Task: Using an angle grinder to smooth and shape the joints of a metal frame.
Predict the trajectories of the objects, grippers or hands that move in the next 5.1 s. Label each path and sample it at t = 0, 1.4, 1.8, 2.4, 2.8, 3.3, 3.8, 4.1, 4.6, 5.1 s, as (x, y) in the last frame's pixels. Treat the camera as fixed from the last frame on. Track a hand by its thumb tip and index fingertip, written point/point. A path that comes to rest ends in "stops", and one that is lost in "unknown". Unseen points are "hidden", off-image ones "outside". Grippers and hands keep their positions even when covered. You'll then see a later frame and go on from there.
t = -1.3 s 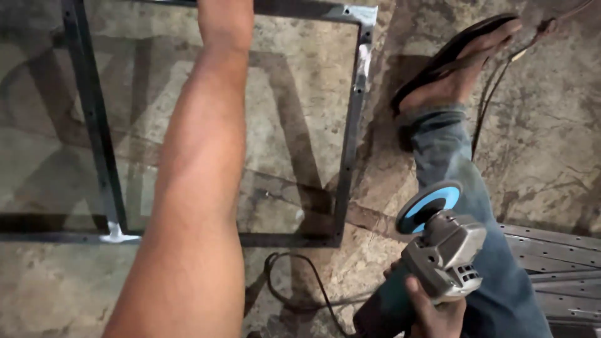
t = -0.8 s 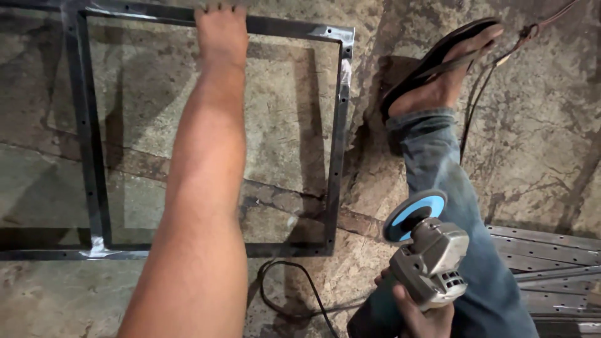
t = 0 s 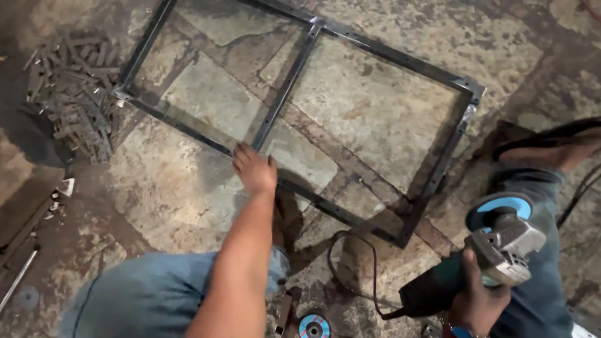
black rectangular metal frame: (286, 89) (295, 43) (285, 54) (294, 69) (309, 208) (289, 268) (287, 280) (284, 274) (270, 271) (270, 271)
angle grinder with blue disc: (481, 263) hidden outside (500, 332) (487, 329) (457, 314) (457, 313) (436, 296) (421, 275) (411, 261)
left hand: (272, 156)/(240, 143) (291, 64)/(289, 55) (386, 196)/(374, 175) (337, 207)/(338, 193) (294, 210)/(295, 195) (317, 246)/(305, 229) (317, 256)/(285, 242) (319, 261)/(304, 242) (396, 299)/(410, 304) (391, 288)/(416, 292)

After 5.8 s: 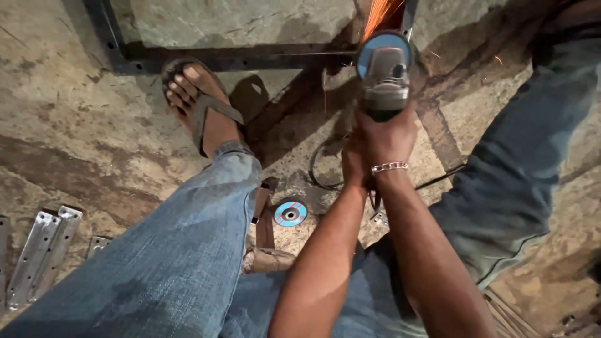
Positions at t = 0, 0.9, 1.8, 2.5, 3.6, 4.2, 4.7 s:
angle grinder with blue disc: (385, 92) (391, 87) (401, 87) (462, 78) (412, 57) (412, 63) (405, 61)
left hand: (376, 129)/(376, 133) (379, 136)/(370, 122) (373, 114)/(371, 123) (408, 110)/(397, 117) (371, 90)/(369, 104) (368, 90)/(370, 97) (369, 92)/(365, 105)
right hand: (357, 107)/(399, 101) (360, 100)/(409, 96) (375, 99)/(391, 108) (430, 98)/(458, 92) (382, 76)/(422, 77) (381, 91)/(392, 85) (382, 82)/(384, 80)

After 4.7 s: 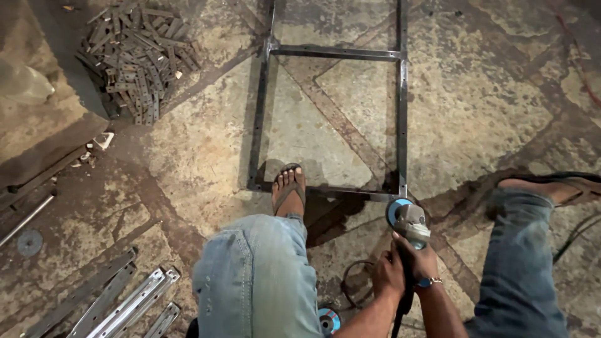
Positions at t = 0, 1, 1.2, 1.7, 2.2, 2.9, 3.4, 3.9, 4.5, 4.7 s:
angle grinder with blue disc: (411, 230) (415, 244) (421, 246) (417, 243) (411, 240) (411, 244) (413, 242) (406, 250) (398, 246) (401, 247)
left hand: (394, 244)/(396, 258) (394, 260)/(404, 275) (399, 262)/(409, 279) (396, 258)/(405, 273) (391, 260)/(401, 275) (393, 265)/(405, 277) (402, 273)/(404, 275) (416, 297)/(407, 286) (398, 282)/(394, 280) (399, 294)/(391, 278)
right hand: (398, 236)/(403, 241) (397, 251)/(423, 257) (400, 249)/(419, 255) (397, 246)/(418, 249) (390, 247)/(417, 247) (389, 248)/(416, 249) (389, 245)/(418, 247) (384, 249)/(411, 250) (376, 248)/(406, 255) (380, 249)/(408, 254)

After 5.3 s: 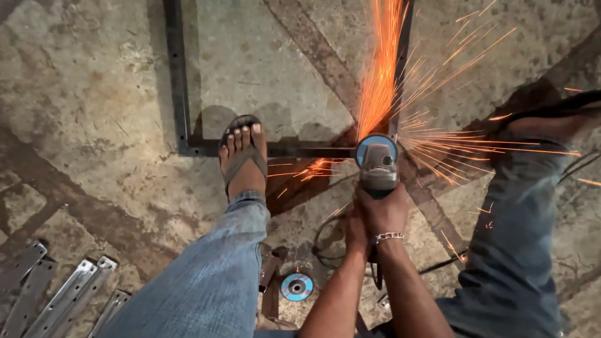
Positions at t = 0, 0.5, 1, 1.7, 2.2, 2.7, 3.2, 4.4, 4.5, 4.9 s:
angle grinder with blue disc: (378, 174) (381, 167) (382, 164) (376, 155) (383, 155) (382, 160) (378, 158) (379, 165) (380, 166) (377, 171)
left hand: (373, 206)/(369, 200) (360, 195)/(363, 189) (357, 190)/(364, 195) (354, 180)/(352, 192) (360, 180)/(362, 183) (359, 186)/(365, 188) (356, 184)/(362, 189) (360, 193)/(359, 192) (364, 198)/(355, 183) (362, 200)/(361, 195)
right hand: (356, 186)/(385, 185) (357, 185)/(388, 183) (358, 179)/(388, 181) (359, 172)/(388, 175) (364, 173)/(390, 176) (362, 176)/(391, 179) (362, 176)/(391, 175) (358, 183)/(389, 187) (358, 184)/(388, 187) (359, 193)/(380, 186)

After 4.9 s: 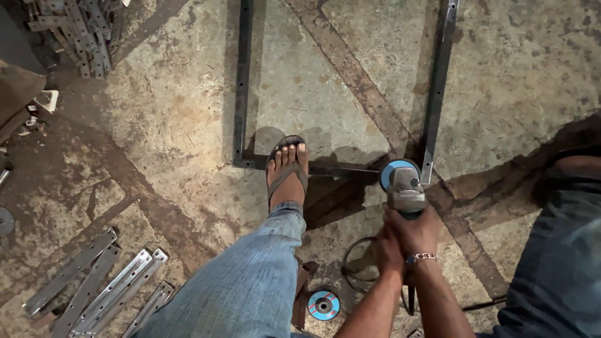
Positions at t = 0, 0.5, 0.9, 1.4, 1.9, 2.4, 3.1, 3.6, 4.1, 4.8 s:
angle grinder with blue disc: (406, 195) (405, 203) (405, 200) (405, 203) (409, 203) (406, 201) (404, 196) (416, 189) (415, 188) (414, 183)
left hand: (391, 226)/(391, 221) (396, 233)/(396, 233) (406, 233)/(396, 225) (412, 241)/(401, 231) (394, 226)/(406, 224) (410, 236)/(400, 227) (402, 228)/(400, 228) (406, 227)/(402, 218) (408, 226)/(399, 210) (406, 223)/(398, 213)
right hand: (387, 211)/(408, 207) (389, 219)/(414, 213) (387, 215)/(417, 213) (385, 216)/(419, 205) (386, 215)/(422, 213) (387, 218)/(421, 210) (385, 212)/(416, 203) (388, 202)/(421, 203) (391, 199)/(428, 198) (388, 196)/(421, 197)

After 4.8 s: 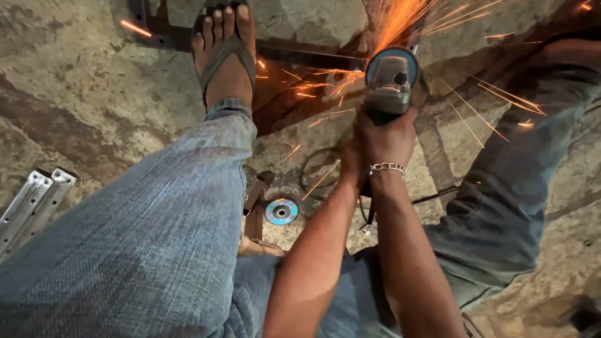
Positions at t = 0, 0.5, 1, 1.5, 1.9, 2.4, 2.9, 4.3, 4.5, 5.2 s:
angle grinder with blue disc: (389, 94) (382, 90) (383, 89) (401, 89) (392, 86) (383, 91) (377, 92) (396, 89) (383, 89) (395, 95)
left hand: (370, 140)/(362, 129) (375, 133)/(368, 124) (378, 137)/(373, 133) (369, 130)/(371, 130) (359, 121)/(371, 123) (363, 126)/(365, 126) (360, 126)/(370, 122) (352, 118)/(371, 125) (366, 126)/(366, 127) (360, 123)/(361, 124)
right hand: (359, 108)/(396, 112) (357, 107)/(397, 109) (352, 106)/(395, 102) (368, 96)/(409, 103) (361, 100)/(398, 104) (360, 104)/(395, 107) (350, 107)/(389, 107) (367, 98)/(401, 105) (356, 103)/(392, 104) (372, 104)/(402, 107)

